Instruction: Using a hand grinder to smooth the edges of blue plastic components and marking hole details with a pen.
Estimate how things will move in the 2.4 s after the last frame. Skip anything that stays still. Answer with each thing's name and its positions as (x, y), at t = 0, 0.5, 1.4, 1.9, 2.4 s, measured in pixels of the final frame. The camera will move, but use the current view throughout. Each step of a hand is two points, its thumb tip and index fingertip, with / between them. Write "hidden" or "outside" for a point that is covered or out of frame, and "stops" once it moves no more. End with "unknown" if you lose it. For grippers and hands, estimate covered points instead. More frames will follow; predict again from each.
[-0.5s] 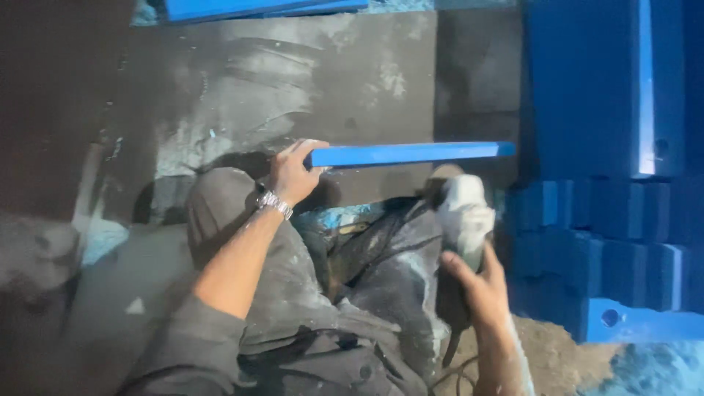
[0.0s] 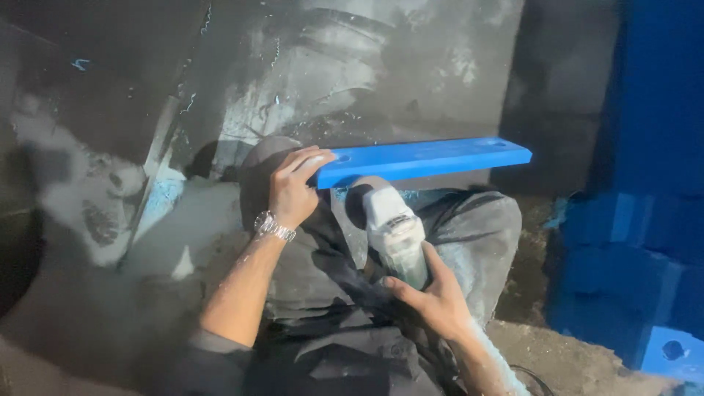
long blue plastic bar with holes: (420, 161) (414, 159) (409, 160) (456, 148) (456, 185)
white and green hand grinder: (396, 235) (390, 223) (561, 198) (571, 262) (574, 316)
left hand: (308, 179)/(330, 157) (310, 179)/(327, 156) (317, 183)/(321, 161) (448, 158)/(459, 129) (448, 230)/(479, 197)
right hand: (389, 281)/(404, 244) (382, 260)/(396, 224) (553, 204)/(551, 196) (552, 286)/(560, 263) (530, 352)/(566, 313)

